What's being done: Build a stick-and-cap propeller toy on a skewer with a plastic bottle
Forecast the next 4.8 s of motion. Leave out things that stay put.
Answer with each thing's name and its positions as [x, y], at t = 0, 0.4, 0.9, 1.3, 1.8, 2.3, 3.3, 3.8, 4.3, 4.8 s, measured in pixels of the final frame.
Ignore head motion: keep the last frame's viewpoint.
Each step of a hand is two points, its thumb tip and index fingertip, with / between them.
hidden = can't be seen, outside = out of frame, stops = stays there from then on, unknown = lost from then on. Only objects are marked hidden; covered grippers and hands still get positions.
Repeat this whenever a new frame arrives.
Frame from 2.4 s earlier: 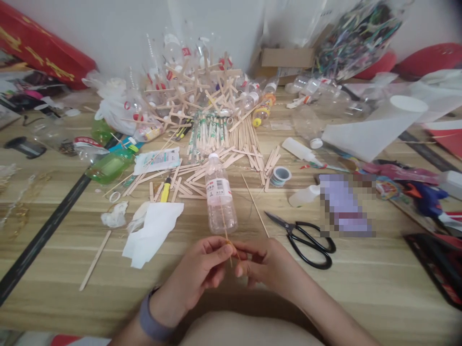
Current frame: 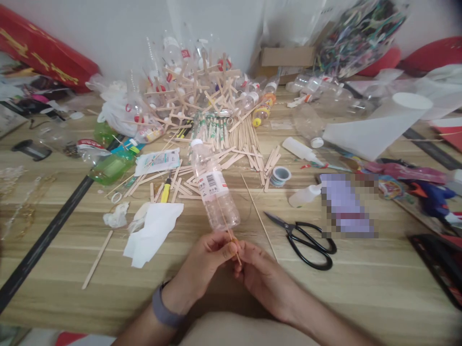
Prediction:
clear plastic bottle with wooden skewer: [215, 190] [210, 194] [216, 202] [220, 198] [235, 192] [236, 191] [225, 191] [212, 201] [209, 201] [208, 197]
yellow rubber band: [235, 243] [231, 240] [226, 258] [229, 251] [237, 244] [234, 254] [232, 248] [223, 266] [222, 267] [223, 250]
left hand: [242, 243]/[237, 256] [234, 237]/[228, 247] [233, 254]/[226, 267] [233, 247]/[228, 261] [232, 264]/[237, 254] [230, 270]/[229, 276] [218, 244]/[225, 242] [223, 265]/[222, 275] [227, 275]/[227, 271] [231, 261]/[226, 264]
right hand: [237, 249]/[237, 257] [247, 245]/[248, 249] [238, 271]/[230, 278] [219, 266]/[217, 269] [227, 251]/[233, 258] [230, 251]/[236, 259] [229, 255]/[228, 264] [220, 277]/[224, 291] [225, 279]/[222, 285] [225, 266]/[224, 266]

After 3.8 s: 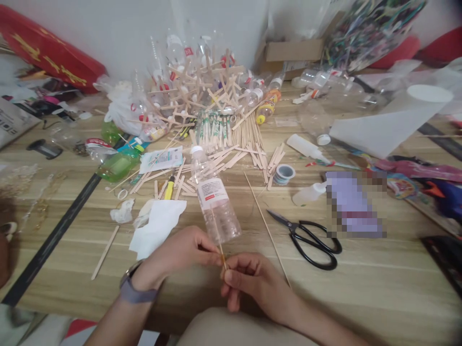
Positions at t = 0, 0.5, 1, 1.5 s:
clear plastic bottle with wooden skewer: [214, 198] [211, 198] [210, 194] [202, 187]
yellow rubber band: [224, 262] [224, 263] [225, 246] [222, 238]
left hand: [225, 261]/[224, 271] [228, 271]/[229, 268] [233, 258]/[228, 261] [233, 242]/[229, 252]
right hand: [222, 272]/[226, 286] [227, 275]/[223, 280] [226, 262]/[226, 262] [231, 259]/[234, 264]

